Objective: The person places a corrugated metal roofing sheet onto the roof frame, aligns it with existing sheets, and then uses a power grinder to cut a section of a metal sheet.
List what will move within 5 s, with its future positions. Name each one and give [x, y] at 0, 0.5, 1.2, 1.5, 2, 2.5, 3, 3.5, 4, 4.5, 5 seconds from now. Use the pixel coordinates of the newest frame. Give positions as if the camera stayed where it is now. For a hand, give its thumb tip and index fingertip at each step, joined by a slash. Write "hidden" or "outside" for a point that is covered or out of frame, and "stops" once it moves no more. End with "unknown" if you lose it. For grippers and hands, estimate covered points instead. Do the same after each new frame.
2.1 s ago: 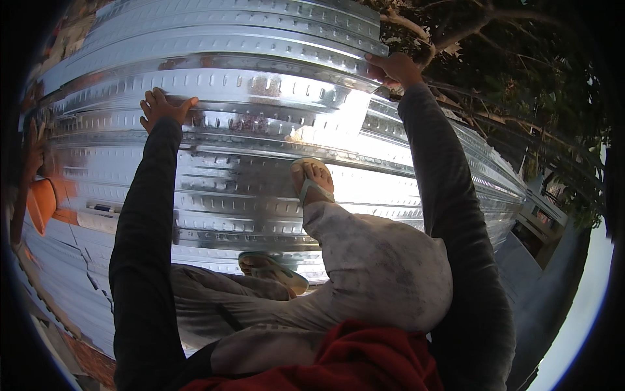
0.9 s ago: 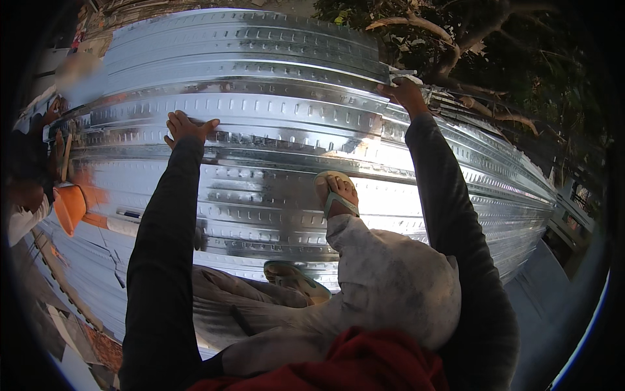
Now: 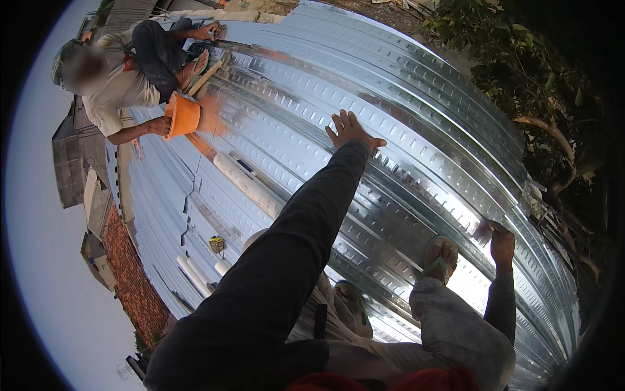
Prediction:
corrugated metal roofing sheet: [400, 108] [371, 90] [371, 90] [371, 90] [371, 90] [377, 90] [380, 93] [389, 96] [383, 99] [384, 99] [414, 114]
left hand: [383, 143]/[348, 111] [383, 145]/[347, 114] [385, 146]/[335, 133] unknown
right hand: [498, 232]/[490, 221] [453, 188]/[445, 180] [398, 145]/[386, 139] [383, 140]/[374, 134] [403, 151]/[390, 141] [443, 133]/[451, 97] [494, 163]/[512, 150] [505, 201]/[521, 201] [503, 201]/[519, 206] [506, 207]/[504, 213] [496, 209]/[510, 208]

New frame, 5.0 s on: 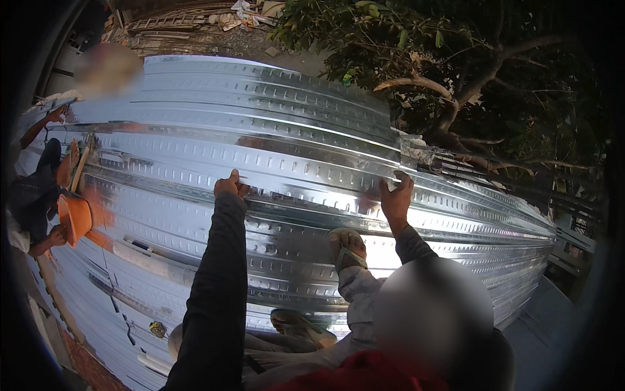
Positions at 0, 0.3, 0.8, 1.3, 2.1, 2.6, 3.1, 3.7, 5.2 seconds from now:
corrugated metal roofing sheet: [264, 132] [273, 136] [255, 132] [237, 130] [257, 110] [254, 101] [259, 121] [258, 113] [249, 112]
left hand: [234, 170]/[233, 173] [235, 169]/[237, 172] [240, 178]/[228, 186] [239, 178]/[234, 187] [245, 168]/[240, 176] [225, 95]/[213, 80] [259, 82]/[251, 73] [265, 97]/[245, 78] [257, 159]/[220, 151]
right hand: [382, 182]/[397, 173] [366, 147]/[378, 132] [389, 103]/[394, 103] [391, 108]/[389, 112] [432, 86]/[427, 95] [462, 81]/[453, 90] [462, 80]/[450, 89] [468, 86]/[450, 90] [461, 88]/[449, 92]

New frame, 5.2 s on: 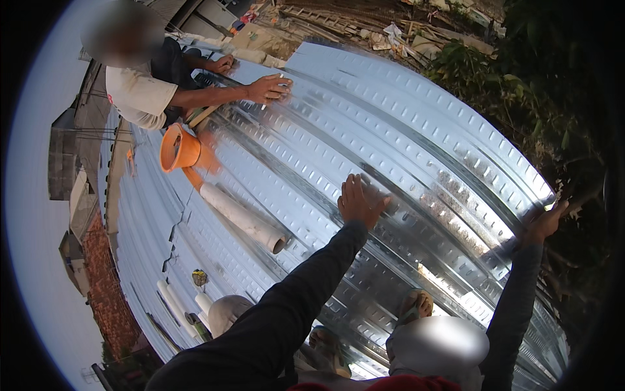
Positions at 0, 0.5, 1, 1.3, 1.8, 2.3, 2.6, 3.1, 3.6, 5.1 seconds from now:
corrugated metal roofing sheet: [395, 152] [393, 156] [386, 149] [388, 151] [388, 151] [400, 168] [403, 164] [403, 168] [390, 173] [410, 170]
left hand: [383, 194]/[354, 172] [403, 204]/[369, 170] [397, 208]/[366, 173] [395, 209]/[364, 173] [395, 209]/[363, 175] [388, 208]/[358, 171] [388, 209]/[359, 170] [383, 213]/[354, 174] [376, 208]/[349, 170] [395, 223]/[373, 180]
right hand: [567, 202]/[556, 201] [534, 190]/[536, 201] [468, 170]/[467, 162] [441, 155]/[431, 149] [429, 147]/[431, 142] [441, 157]/[442, 155] [491, 181]/[500, 172] [495, 202]/[501, 189] [520, 230]/[518, 232] [431, 265]/[448, 247]

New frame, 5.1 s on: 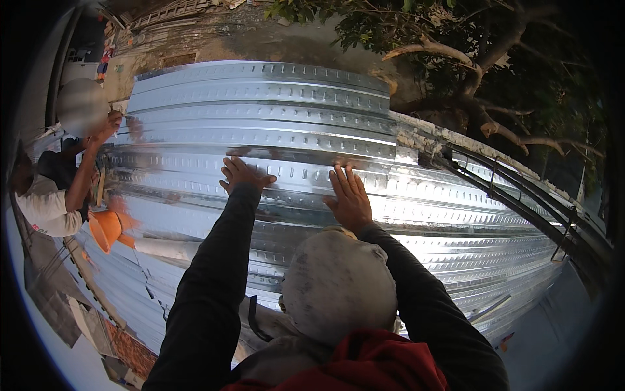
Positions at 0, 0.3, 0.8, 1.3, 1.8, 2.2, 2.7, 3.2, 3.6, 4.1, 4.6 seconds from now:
corrugated metal roofing sheet: [259, 122] [254, 125] [245, 129] [247, 130] [256, 126] [252, 128] [257, 120] stops
left hand: [272, 178]/[230, 155] [272, 179]/[228, 158] [279, 178]/[234, 158] [278, 177]/[233, 159] [273, 181]/[231, 160] [276, 179]/[234, 161] [282, 176]/[238, 158] [285, 176]/[240, 157] [281, 174]/[237, 155] [270, 175]/[227, 154] [265, 177]/[224, 155]
right hand: [325, 198]/[333, 172] [324, 198]/[331, 172] [331, 198]/[335, 171] [330, 198]/[333, 171] [363, 146]/[374, 120] [373, 134]/[378, 115] [377, 131]/[381, 114] [379, 132]/[384, 117] [336, 167]/[325, 144] [350, 214]/[343, 190] [388, 199]/[382, 190]

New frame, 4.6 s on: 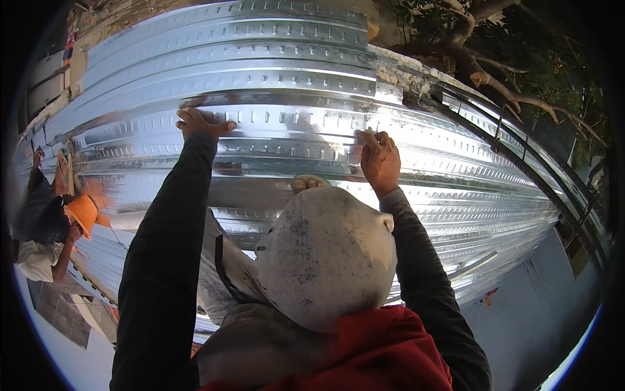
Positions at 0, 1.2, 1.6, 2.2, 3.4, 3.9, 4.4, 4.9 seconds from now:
corrugated metal roofing sheet: [225, 68] [225, 68] [225, 68] [225, 68] [225, 68] [217, 67] [227, 55] [232, 52]
left hand: [231, 125]/[184, 107] [241, 118]/[192, 104] [234, 121]/[187, 106] [238, 122]/[189, 105] [243, 120]/[194, 101] [245, 124]/[197, 108] [250, 118]/[200, 100] [246, 125]/[196, 108]
right hand: [370, 146]/[363, 135] [300, 130]/[286, 127] [367, 142]/[352, 135] [352, 149]/[346, 136] [343, 25]/[351, 10] [370, 15]/[363, 20] [385, 16]/[383, 23] [387, 4]/[382, 13]

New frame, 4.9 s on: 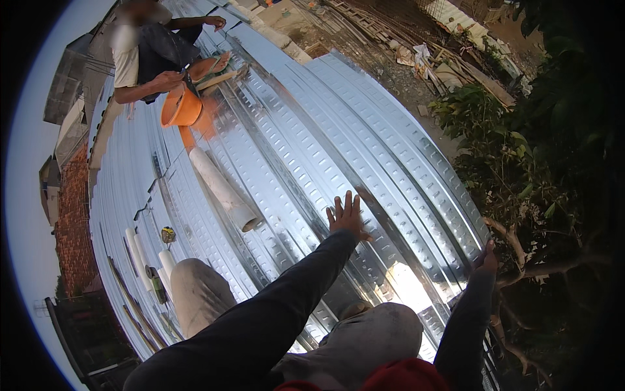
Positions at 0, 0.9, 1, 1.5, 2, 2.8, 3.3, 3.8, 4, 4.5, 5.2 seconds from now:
corrugated metal roofing sheet: [386, 174] [396, 152] [396, 147] outside outside [60, 107] [72, 276] [94, 385] outside [115, 384] [126, 362]
left hand: [369, 241]/[357, 196] [363, 218]/[357, 193] [334, 227]/[332, 205] [247, 368]/[248, 342] outside outside outside unknown
right hand: [492, 242]/[485, 245] [576, 266]/[571, 250] [596, 253]/[589, 238] unknown

